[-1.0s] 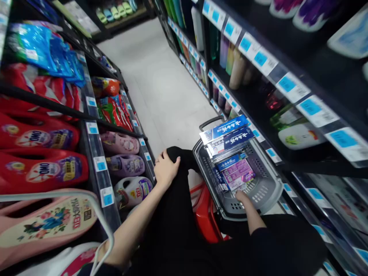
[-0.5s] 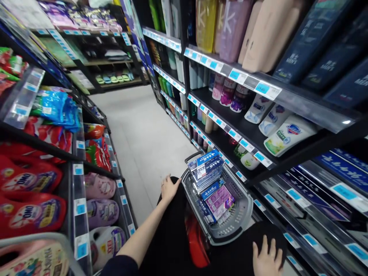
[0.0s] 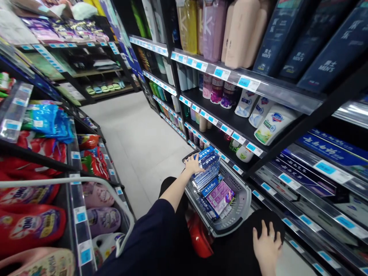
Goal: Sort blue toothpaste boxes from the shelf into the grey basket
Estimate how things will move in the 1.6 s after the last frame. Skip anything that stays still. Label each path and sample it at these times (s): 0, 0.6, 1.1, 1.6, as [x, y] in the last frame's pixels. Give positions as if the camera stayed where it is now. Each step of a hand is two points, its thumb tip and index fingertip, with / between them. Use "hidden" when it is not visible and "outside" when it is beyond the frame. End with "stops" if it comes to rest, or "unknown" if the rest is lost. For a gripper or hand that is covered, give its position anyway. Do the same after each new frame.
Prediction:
left hand: [206, 170]/[198, 153] [208, 171]/[200, 154] [206, 171]/[200, 154] [202, 175]/[203, 161]
right hand: [257, 228]/[264, 222] [256, 226]/[263, 220] [255, 226]/[262, 219] [243, 212]/[247, 207]

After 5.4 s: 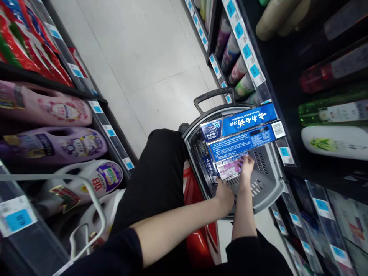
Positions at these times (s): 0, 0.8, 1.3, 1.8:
blue toothpaste box: [247, 141] [261, 161] [235, 171] hidden
left hand: [230, 198]/[233, 190] [227, 202]/[233, 192] [223, 205]/[223, 196] [226, 200]/[226, 193]
right hand: [246, 152]/[246, 154] [260, 163]/[257, 157] [234, 170]/[235, 171] unknown

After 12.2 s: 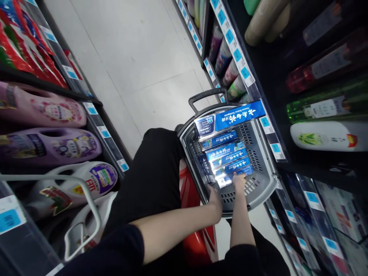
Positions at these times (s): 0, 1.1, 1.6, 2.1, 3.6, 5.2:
blue toothpaste box with silver end: [229, 119] [229, 119] [229, 119] [235, 127] [228, 125] [230, 130]
left hand: [219, 212]/[222, 202] [220, 213]/[224, 202] [223, 210]/[225, 200] [226, 203]/[224, 199] [221, 214]/[225, 201] [228, 207]/[226, 200]

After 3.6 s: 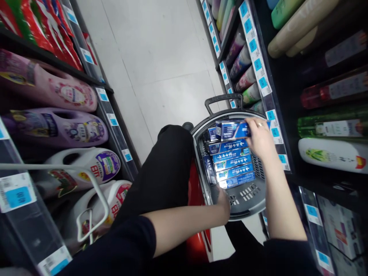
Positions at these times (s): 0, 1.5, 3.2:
blue toothpaste box with silver end: [239, 130] [239, 135] [229, 131]
left hand: [221, 215]/[226, 204] [228, 210]/[226, 203] [225, 206]/[228, 197]
right hand: [249, 136]/[242, 121] [246, 140]/[241, 125] [215, 166]/[237, 163]

